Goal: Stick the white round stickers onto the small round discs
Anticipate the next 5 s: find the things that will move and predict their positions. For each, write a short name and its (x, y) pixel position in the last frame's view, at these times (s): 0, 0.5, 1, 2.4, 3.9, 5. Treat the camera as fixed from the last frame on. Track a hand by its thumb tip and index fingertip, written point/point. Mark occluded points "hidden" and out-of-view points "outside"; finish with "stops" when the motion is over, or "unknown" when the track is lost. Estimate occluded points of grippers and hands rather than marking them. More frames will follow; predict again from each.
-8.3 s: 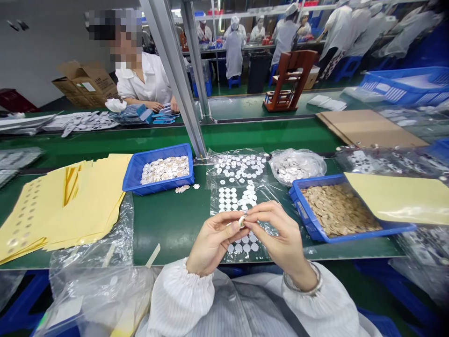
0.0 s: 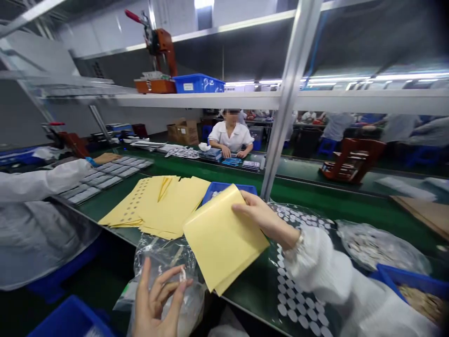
small round disc: (183, 274) (167, 273) (153, 273) (300, 270) (318, 259) (315, 258)
yellow backing sheets: (224, 238) (176, 199) (182, 201) stops
white round sticker: hidden hidden hidden (337, 296) (318, 259) hidden
right hand: (232, 206)/(228, 200) (180, 190)/(181, 189) (180, 219)/(184, 210) (337, 288)/(330, 291) (323, 263)/(321, 255) (320, 265)/(317, 257)

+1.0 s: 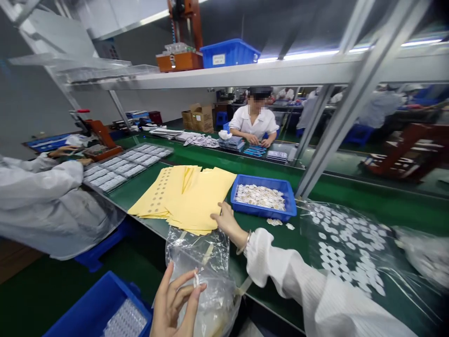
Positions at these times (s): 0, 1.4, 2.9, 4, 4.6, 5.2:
small round disc: (196, 278) (372, 291) (419, 290) (408, 285) outside outside
white round sticker: hidden (413, 322) (420, 289) hidden outside outside
left hand: (200, 278)/(180, 256) (365, 291)/(369, 278) (412, 287)/(407, 278) (435, 293)/(415, 278) outside (447, 283)/outside
right hand: (210, 213)/(213, 202) (414, 313)/(400, 313) (434, 298)/(434, 289) (419, 296)/(413, 285) outside outside

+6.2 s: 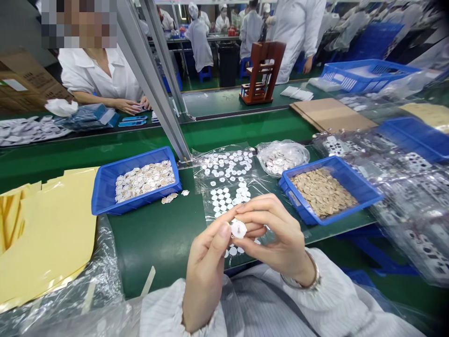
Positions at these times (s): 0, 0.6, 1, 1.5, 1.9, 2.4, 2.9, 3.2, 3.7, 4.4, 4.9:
small round disc: (184, 193) (184, 193) (182, 195) (214, 211) (215, 210) (216, 209) (214, 218) (215, 220) (216, 222) (219, 221) (221, 226)
left hand: (228, 221)/(240, 205) (221, 224)/(230, 246) (183, 200)/(183, 194) (211, 204)/(216, 207) (219, 209)/(229, 207) (217, 208)/(225, 205) (219, 217)/(221, 204) (220, 218)/(222, 207) (222, 220)/(224, 210) (223, 221)/(223, 209) (229, 224)/(228, 214)
right hand: (234, 233)/(236, 224) (273, 169)/(276, 156) (248, 202)/(249, 206) (227, 208)/(224, 201) (214, 205)/(209, 209) (221, 203)/(219, 206) (224, 212)/(221, 213) (225, 215)/(222, 217) (227, 216)/(224, 220) (233, 215)/(229, 217) (232, 218)/(231, 222)

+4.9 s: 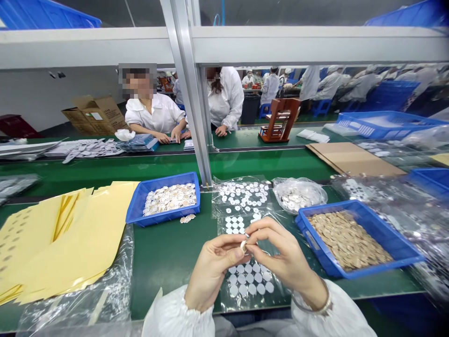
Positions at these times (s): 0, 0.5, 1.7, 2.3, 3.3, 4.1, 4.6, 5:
small round disc: (243, 246) (230, 233) (238, 225) (237, 225) (248, 240) (252, 240) (257, 243) (251, 241)
white round sticker: hidden hidden (247, 242) (239, 253) (248, 240) (252, 240) (257, 243) (251, 241)
left hand: (247, 249)/(246, 239) (228, 235)/(227, 227) (236, 227)/(236, 222) (234, 224)/(235, 219) (246, 243)/(246, 231) (247, 241)/(251, 230) (252, 244)/(255, 232) (251, 244)/(253, 232)
right hand: (250, 244)/(250, 247) (285, 237)/(283, 238) (252, 240)/(248, 239) (243, 257)/(239, 250) (253, 245)/(248, 238) (252, 247)/(253, 238) (256, 251)/(256, 241) (251, 249)/(252, 239)

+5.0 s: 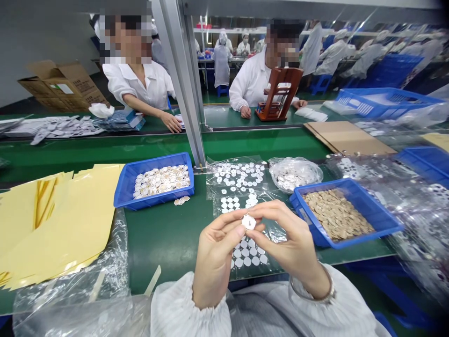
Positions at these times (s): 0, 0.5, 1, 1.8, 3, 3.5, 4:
left hand: (249, 224)/(251, 212) (247, 222)/(248, 211) (247, 221)/(247, 215) (246, 220)/(245, 213) (97, 304)/outside unknown
right hand: (248, 229)/(249, 220) (249, 227)/(247, 218) (244, 230)/(246, 224) (256, 221)/(247, 219) (292, 180)/(290, 182) (288, 198)/(286, 201) (284, 209)/(283, 209)

